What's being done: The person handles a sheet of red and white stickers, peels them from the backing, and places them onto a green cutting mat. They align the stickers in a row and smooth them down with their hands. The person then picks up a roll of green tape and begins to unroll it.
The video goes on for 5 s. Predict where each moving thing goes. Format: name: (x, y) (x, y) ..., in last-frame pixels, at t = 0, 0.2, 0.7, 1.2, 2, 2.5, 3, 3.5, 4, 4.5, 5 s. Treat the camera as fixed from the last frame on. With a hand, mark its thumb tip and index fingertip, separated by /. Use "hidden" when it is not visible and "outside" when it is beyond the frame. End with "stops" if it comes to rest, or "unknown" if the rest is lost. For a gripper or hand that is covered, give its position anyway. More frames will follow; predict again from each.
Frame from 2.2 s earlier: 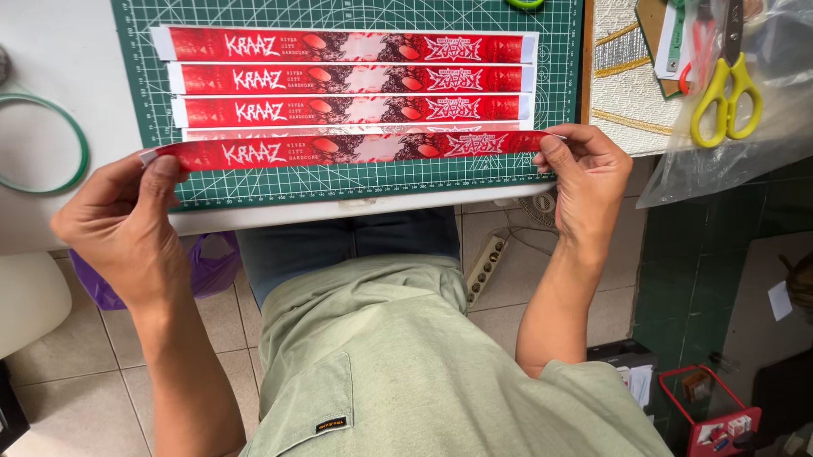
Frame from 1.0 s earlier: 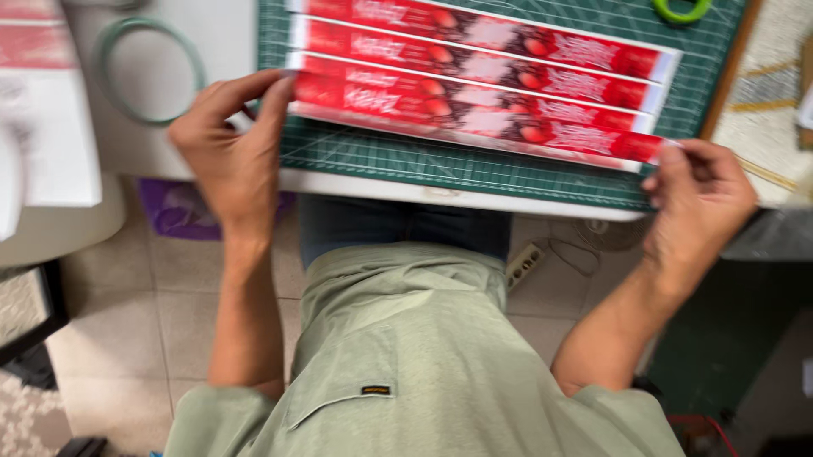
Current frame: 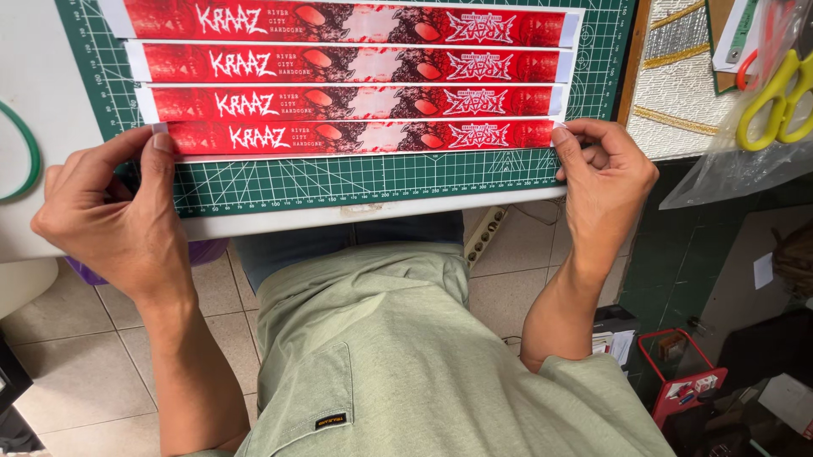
red printed KRAAZ strip: (362, 136) (360, 136) (360, 138) (358, 139) (355, 141) (359, 177) (354, 148) (356, 141) (356, 140) (365, 139) (366, 134)
left hand: (168, 155)/(156, 141) (168, 157)/(154, 140) (164, 165)/(152, 143) (162, 167)/(149, 147) (146, 153)/(134, 161) (146, 230)/(133, 248) (124, 185)/(117, 181) (148, 158)/(139, 154) (150, 174)/(146, 158) (148, 149)/(144, 144) (158, 135)/(147, 127)

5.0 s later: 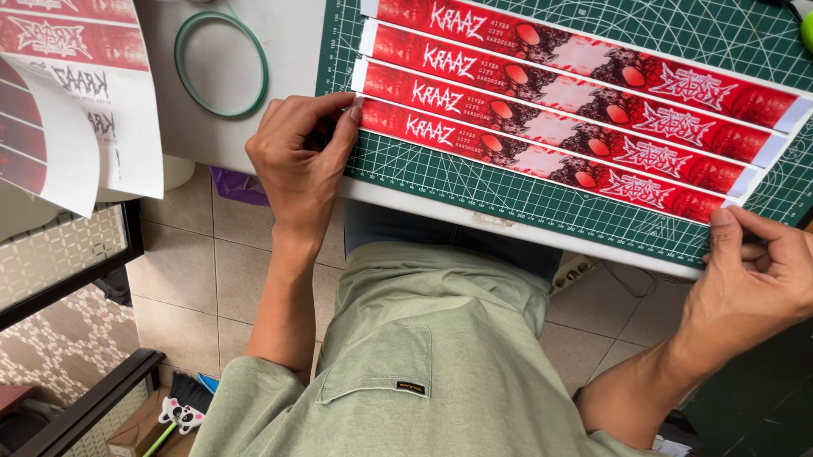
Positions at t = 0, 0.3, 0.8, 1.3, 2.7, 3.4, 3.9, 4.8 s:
green-handled scissors: (800, 18) (800, 18) (800, 18) (800, 18) (800, 18) (800, 18) (800, 18) outside
left hand: (356, 105)/(351, 97) (356, 106)/(350, 94) (356, 106)/(351, 92) (353, 105)/(345, 86) (329, 118)/(327, 118) (332, 99)/(330, 107) (322, 101)/(325, 112) (323, 58)/(313, 49)
right hand: (717, 215)/(741, 213) (719, 209)/(743, 211) (719, 211)/(737, 212) (721, 212)/(738, 212) (724, 206)/(738, 206) (747, 214)/(749, 215) outside outside

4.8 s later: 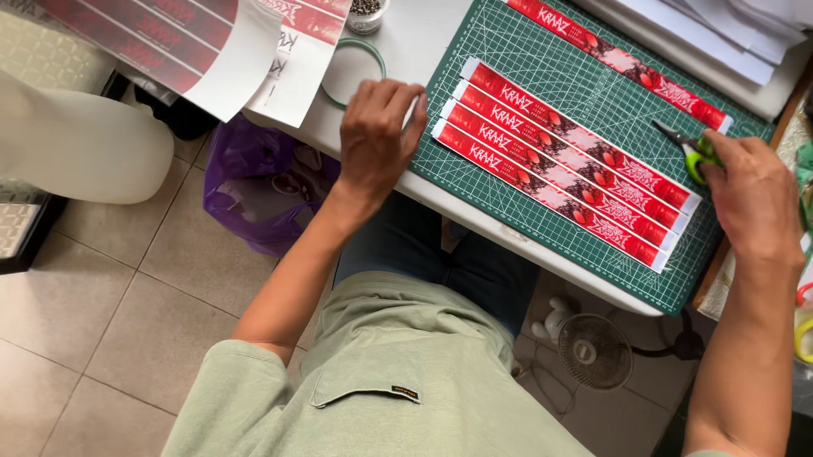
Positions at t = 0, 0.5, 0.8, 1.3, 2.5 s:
roll of green tape: (352, 71) (360, 77) (452, 158) (465, 199) (449, 221)
left hand: (419, 99)/(416, 91) (389, 100)/(386, 93) (444, 191)/(441, 182) (459, 235)/(456, 223) (459, 255)/(450, 256)
right hand: (705, 168)/(710, 137) (709, 159)/(712, 135) (613, 158)/(607, 143) (501, 172)/(493, 168) (501, 187)/(501, 184)

